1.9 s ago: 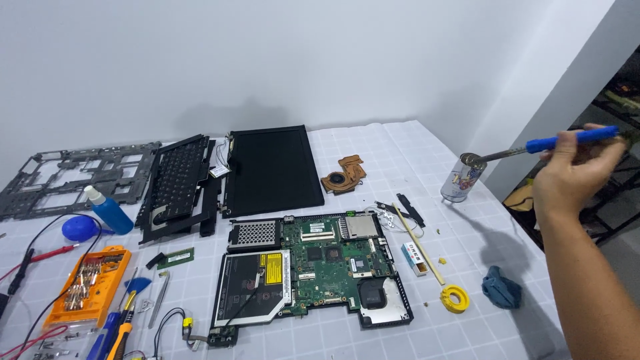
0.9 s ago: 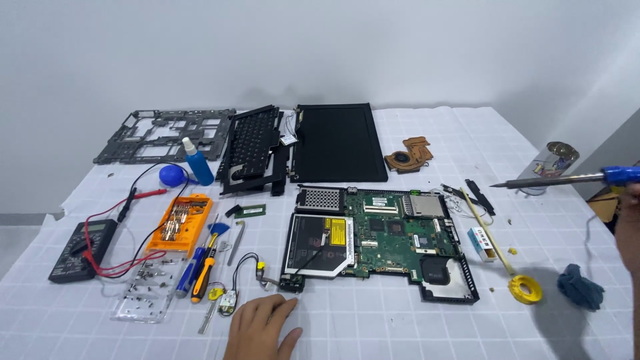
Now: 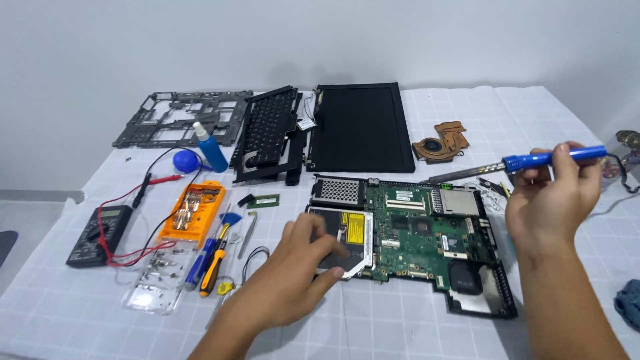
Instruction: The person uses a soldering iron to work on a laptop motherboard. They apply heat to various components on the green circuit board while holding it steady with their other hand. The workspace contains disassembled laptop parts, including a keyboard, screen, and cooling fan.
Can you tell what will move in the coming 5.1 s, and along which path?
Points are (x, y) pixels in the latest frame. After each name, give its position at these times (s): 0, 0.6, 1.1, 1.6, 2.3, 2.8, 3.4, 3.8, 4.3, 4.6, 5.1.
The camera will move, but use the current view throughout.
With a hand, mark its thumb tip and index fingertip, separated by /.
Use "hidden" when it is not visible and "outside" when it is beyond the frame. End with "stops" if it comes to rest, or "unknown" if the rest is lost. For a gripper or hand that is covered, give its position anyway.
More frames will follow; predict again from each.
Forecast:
blue-handled soldering iron: (512, 164) (500, 173) (500, 175) (482, 185) (472, 193) (466, 192) stops
thin solder wire: (344, 312) hidden hidden (371, 194) (373, 196) (376, 202) hidden hidden hidden hidden hidden
left hand: (340, 270)/(340, 257) (358, 192)/(347, 201) (366, 198)/(341, 199) (361, 188)/(356, 199) (356, 199)/(366, 187) (366, 204)/(373, 189) (351, 211)/(373, 193) (358, 202)/(369, 191) (361, 200)/(371, 193) (355, 191)/(368, 183) (361, 201)/(368, 197)
right hand: (559, 149)/(570, 150) (550, 159)/(542, 164) (544, 166)/(535, 169) (515, 172)/(523, 175) (505, 180)/(514, 172) (497, 174)/(504, 172) stops

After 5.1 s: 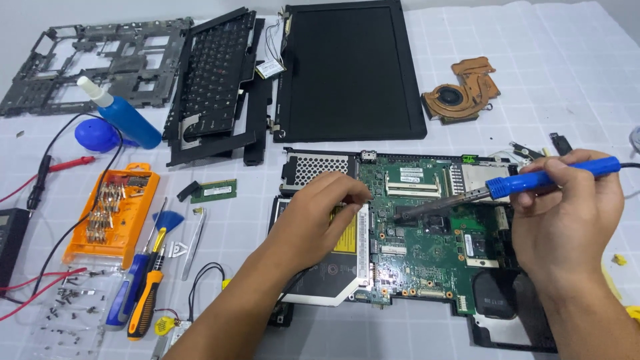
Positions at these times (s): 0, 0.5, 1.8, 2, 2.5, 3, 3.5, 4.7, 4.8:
left hand: (354, 207)/(364, 203) (353, 210)/(367, 202) (357, 213)/(369, 202) (356, 214)/(370, 203) (352, 220)/(374, 208) (350, 218)/(374, 205) stops
right hand: (552, 165)/(569, 162) (546, 175)/(564, 170) stops

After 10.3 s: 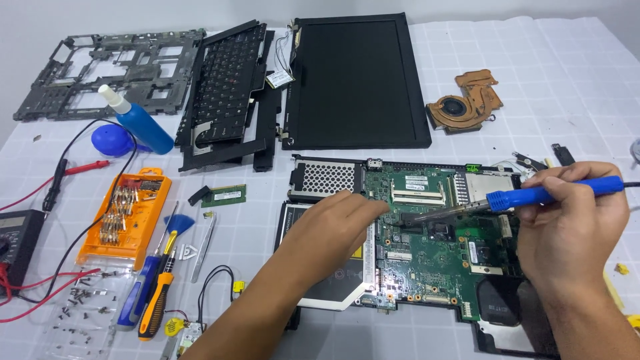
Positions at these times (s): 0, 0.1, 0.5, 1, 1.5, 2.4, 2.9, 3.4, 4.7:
left hand: (350, 225)/(383, 212) (349, 225)/(383, 212) (349, 225)/(382, 212) (348, 225)/(383, 211) (350, 225)/(379, 211) (362, 221)/(383, 196) (364, 220)/(383, 192) (364, 219)/(383, 192) (361, 223)/(385, 198)
right hand: (549, 181)/(570, 177) (550, 183)/(570, 178) (551, 183)/(570, 177) (558, 178)/(571, 175) (547, 178)/(561, 175) (541, 176)/(556, 174) stops

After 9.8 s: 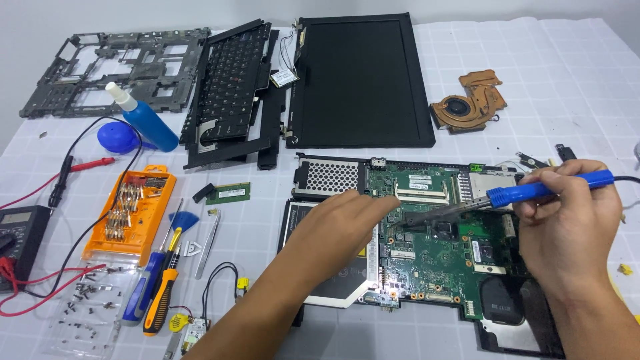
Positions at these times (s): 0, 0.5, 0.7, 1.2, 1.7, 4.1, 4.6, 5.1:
blue-handled soldering iron: (500, 197) (501, 197) (501, 198) (515, 196) (525, 200) hidden hidden (544, 230)
left hand: (353, 223)/(392, 207) (357, 222)/(391, 209) (361, 221)/(392, 206) (362, 213)/(375, 187) (367, 221)/(375, 194) (376, 222)/(399, 191) (373, 221)/(400, 195) (370, 221)/(397, 196)
right hand: (547, 174)/(562, 174) (549, 174)/(564, 173) (549, 177)/(564, 174) (567, 176)/(582, 164) (582, 174)/(608, 160) unknown

